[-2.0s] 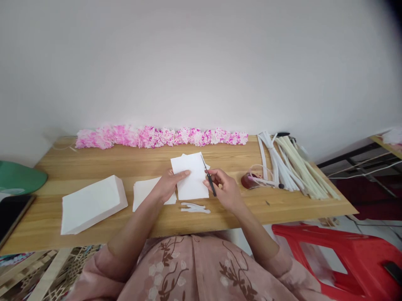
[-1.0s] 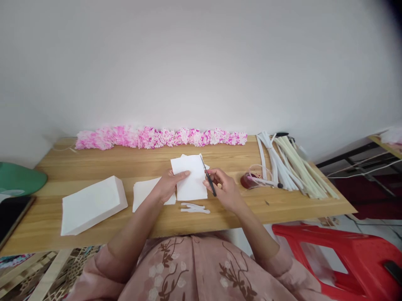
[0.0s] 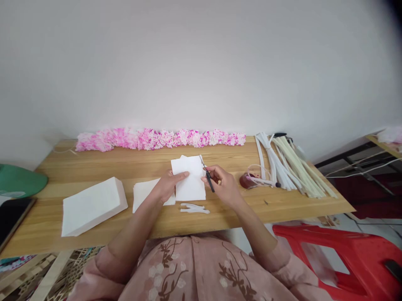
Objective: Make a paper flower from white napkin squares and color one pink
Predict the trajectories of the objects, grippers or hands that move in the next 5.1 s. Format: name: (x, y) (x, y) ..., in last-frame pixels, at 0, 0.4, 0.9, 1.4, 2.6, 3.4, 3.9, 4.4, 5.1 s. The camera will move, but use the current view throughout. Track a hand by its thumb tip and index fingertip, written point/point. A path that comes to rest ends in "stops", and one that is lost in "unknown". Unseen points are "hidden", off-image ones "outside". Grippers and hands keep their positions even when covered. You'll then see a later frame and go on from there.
black-handled scissors: (207, 174) (223, 185) (231, 191) stops
white napkin squares: (189, 178) (181, 169) (169, 162) (168, 162) (177, 163) (174, 158) (190, 164) (189, 165) (189, 161)
white napkin squares: (183, 156) (183, 156) (183, 156) (183, 156) (183, 156) (183, 156) (183, 156) (189, 167) (189, 164)
left hand: (191, 173)/(192, 172) (181, 165)/(179, 161) (168, 158)/(166, 154) (168, 158)/(166, 153) (175, 161)/(177, 157) (171, 156)/(172, 149) (180, 166)/(182, 150) (178, 163)/(176, 153) (185, 163)/(181, 156)
right hand: (203, 178)/(204, 173) (224, 189)/(221, 182) (249, 199)/(235, 189) (204, 169)/(203, 168) (223, 215)/(222, 214) (191, 161)/(190, 148) (200, 162)/(199, 154) (198, 167)/(201, 167) (198, 165)/(201, 147)

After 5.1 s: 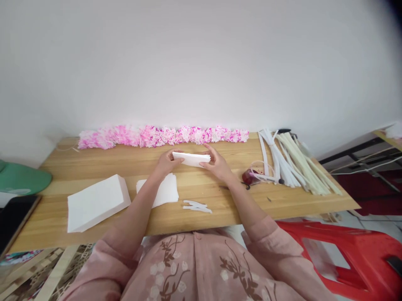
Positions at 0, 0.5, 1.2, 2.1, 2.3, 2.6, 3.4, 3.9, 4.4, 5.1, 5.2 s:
white napkin squares: (192, 158) (192, 156) (192, 157) (187, 163) (190, 163) (193, 155) (195, 154) (210, 146) (206, 150) (196, 165) (194, 159)
white napkin squares: (192, 161) (193, 159) (194, 159) (185, 166) (188, 166) (189, 159) (187, 159) (184, 155) (164, 190) (172, 192) (172, 192)
left hand: (187, 160)/(183, 153) (188, 160)/(183, 154) (187, 160)/(182, 158) (182, 160)/(181, 152) (181, 160)/(178, 148) (182, 153)/(178, 146) (189, 162)/(187, 162) (179, 151)/(176, 151) (152, 184)/(149, 186) (194, 163)/(194, 156) (192, 158)/(191, 154)
right hand: (200, 163)/(203, 143) (201, 161)/(201, 147) (203, 161)/(201, 146) (193, 167)/(190, 160) (180, 178)/(181, 170) (187, 168)/(188, 170) (191, 164)/(190, 167) (221, 146)/(223, 149) (219, 146)/(220, 150) (209, 155)/(209, 157) (211, 152)/(208, 153)

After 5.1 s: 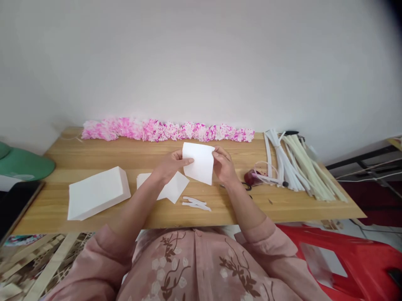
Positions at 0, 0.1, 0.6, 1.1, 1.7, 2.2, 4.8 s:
white napkin squares: (199, 162) (197, 155) (198, 155) (192, 152) (209, 144) (216, 143) hidden
left hand: (197, 159)/(196, 153) (195, 154)/(194, 150) (194, 155)/(192, 151) (190, 152)/(190, 147) (184, 161)/(186, 159) (204, 173)/(212, 170) (237, 246)/(255, 249)
right hand: (213, 152)/(212, 154) (215, 150)/(211, 151) (208, 152)/(208, 152) (204, 150)/(200, 146) (217, 144)/(215, 143) (225, 140)/(223, 136) unknown

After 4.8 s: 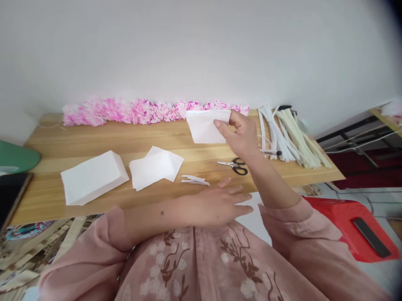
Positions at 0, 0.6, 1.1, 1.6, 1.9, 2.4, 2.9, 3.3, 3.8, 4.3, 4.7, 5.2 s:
white napkin squares: hidden (196, 128) (197, 133) (195, 132) (193, 133) (193, 127) (191, 135) (190, 134) (193, 138) (191, 141) stops
left hand: (235, 211)/(251, 211) (178, 147)/(174, 127) (194, 130)/(189, 128) (192, 125)/(190, 124) (181, 128)/(184, 125) (186, 125)/(173, 105) (192, 130)/(186, 127) (188, 130)/(186, 128) (181, 131)/(182, 128) (190, 131)/(188, 128) (189, 131)/(188, 133) (195, 134)/(194, 136)

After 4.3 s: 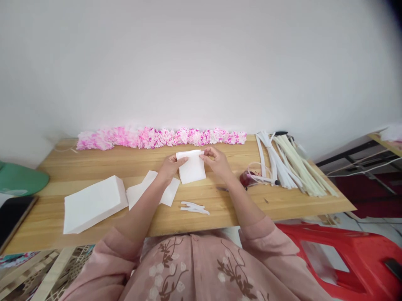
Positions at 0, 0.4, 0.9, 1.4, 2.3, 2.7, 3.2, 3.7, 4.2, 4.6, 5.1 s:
white napkin squares: (191, 166) (191, 165) (193, 168) (193, 170) (193, 170) (195, 170) (195, 158) (194, 158) (185, 150) (189, 154) (191, 157)
left hand: (190, 158)/(188, 154) (189, 157)/(188, 159) (194, 161)/(194, 162) (196, 162)/(197, 160) (191, 158)/(192, 166) (195, 161)/(195, 160) (187, 155)/(188, 153) (190, 157)/(190, 153) (177, 147)/(176, 144) (184, 151)/(183, 146) (185, 160)/(184, 151)
right hand: (202, 155)/(204, 155) (202, 156)/(205, 150) (199, 159)/(198, 158) (199, 160)/(198, 162) (200, 158)/(200, 161) (201, 158)/(200, 155) (200, 158)/(198, 154) (203, 154)/(199, 146) (202, 156)/(199, 143) (198, 159)/(197, 146) (202, 162)/(198, 151)

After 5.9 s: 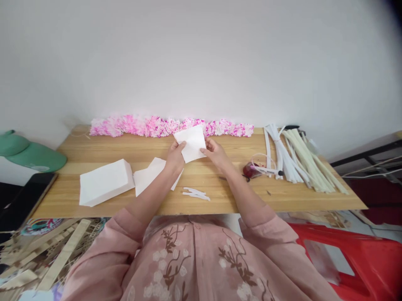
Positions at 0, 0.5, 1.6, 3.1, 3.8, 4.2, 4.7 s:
white napkin squares: (191, 143) (192, 147) (192, 150) (191, 157) stops
left hand: (188, 141)/(185, 138) (189, 143)/(188, 139) (179, 142)/(183, 144) (182, 168)/(182, 173) stops
right hand: (200, 149)/(200, 140) (201, 137)/(200, 127) (201, 142)/(200, 140) (203, 168)/(202, 170) (195, 157)/(190, 154) (210, 156)/(207, 157) (206, 169)/(205, 172)

